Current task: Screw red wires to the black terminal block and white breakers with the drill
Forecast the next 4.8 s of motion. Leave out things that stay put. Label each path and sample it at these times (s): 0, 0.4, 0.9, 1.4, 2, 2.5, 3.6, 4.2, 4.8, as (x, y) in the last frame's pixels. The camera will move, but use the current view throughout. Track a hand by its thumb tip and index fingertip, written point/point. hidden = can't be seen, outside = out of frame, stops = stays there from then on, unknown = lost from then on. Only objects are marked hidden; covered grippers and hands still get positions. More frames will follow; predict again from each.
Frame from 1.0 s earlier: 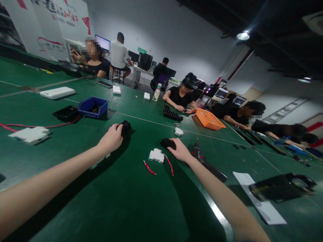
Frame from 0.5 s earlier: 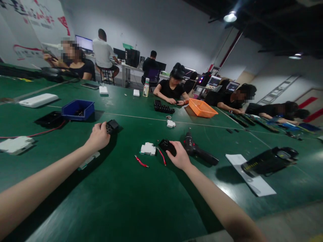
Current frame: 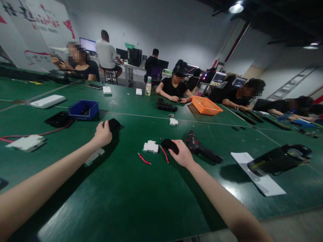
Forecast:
black terminal block: (113, 125) (114, 126) (116, 127) (116, 127) (117, 127) (118, 129) (116, 132) (115, 134) hidden
black terminal block: (170, 146) (169, 146) (169, 146) (171, 145) (171, 145) (172, 145) (172, 145) (171, 145) (162, 135)
left hand: (110, 132)/(107, 120) (110, 134)/(108, 121) (111, 135)/(112, 122) (109, 136)/(112, 122) (109, 135)/(114, 122) (110, 134)/(115, 123) (110, 134)/(115, 125) (121, 132)/(114, 131) (120, 130)/(114, 135)
right hand: (171, 149)/(171, 141) (171, 149)/(170, 142) (170, 149)/(170, 142) (172, 147)/(172, 140) (172, 147)/(172, 141) (172, 147)/(172, 141) (172, 147)/(172, 141) (173, 147)/(173, 141) (164, 137)/(163, 131)

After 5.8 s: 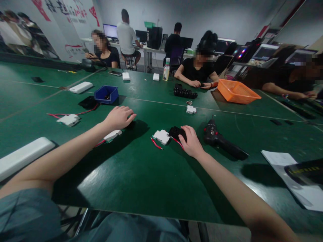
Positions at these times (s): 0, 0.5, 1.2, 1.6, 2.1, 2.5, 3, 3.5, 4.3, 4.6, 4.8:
black terminal block: (130, 124) (121, 122) (121, 122) (127, 118) (155, 109) (174, 105) (174, 104) (173, 104) stops
white breaker with red wires attached: (113, 135) (116, 132) (122, 130) (123, 129) (151, 117) (171, 112) (172, 112) (172, 111) stops
left hand: (136, 116)/(133, 116) (114, 138)/(120, 133) (118, 136)/(125, 131) (123, 125)/(127, 114) (153, 114)/(153, 106) (174, 108)/(173, 102) (174, 107)/(175, 101) (172, 111)/(175, 105) (152, 139)/(155, 138) (151, 141)/(156, 142) (151, 141)/(156, 141)
right hand: (180, 135)/(180, 127) (179, 135)/(179, 127) (180, 135)/(180, 128) (181, 134)/(180, 128) (181, 135)/(180, 128) (181, 136)/(181, 127) (181, 137)/(180, 127) (183, 134)/(186, 123) (179, 139)/(179, 141) (175, 141)/(172, 134) (172, 147)/(168, 136)

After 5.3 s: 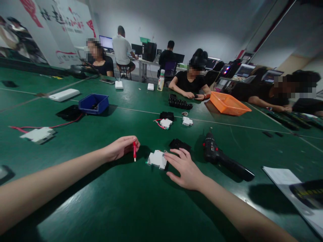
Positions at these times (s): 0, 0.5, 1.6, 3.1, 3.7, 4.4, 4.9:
white breaker: (157, 159) (149, 168) stops
short red wire: (135, 151) (133, 143) (140, 137) (144, 140) (142, 146) (138, 151) (139, 159)
left hand: (138, 138)/(136, 145) (135, 132)/(132, 138) (139, 139)/(142, 143) (141, 144)/(143, 147) (139, 147)/(139, 153) (137, 155)/(140, 156) (140, 177)/(141, 163)
right hand: (168, 174)/(163, 158) (166, 176)/(162, 159) (164, 191)/(152, 175) (168, 187)/(156, 176) (167, 188)/(155, 176) (167, 187)/(156, 176) (167, 186)/(156, 173)

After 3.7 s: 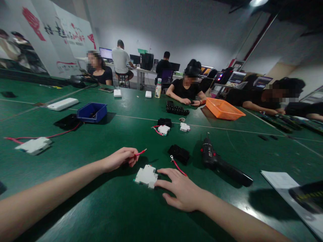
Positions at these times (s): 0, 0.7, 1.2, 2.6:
white breaker: (147, 175) (147, 175) (147, 176) (157, 171)
short red wire: (140, 153) (136, 159) (137, 167) hidden
left hand: (137, 155)/(137, 160) (135, 163)/(138, 164) (138, 186)/(139, 172) (137, 169)/(142, 169)
right hand: (166, 197)/(154, 185) (166, 196)/(154, 185) (165, 195)/(154, 181) (167, 187)/(154, 177)

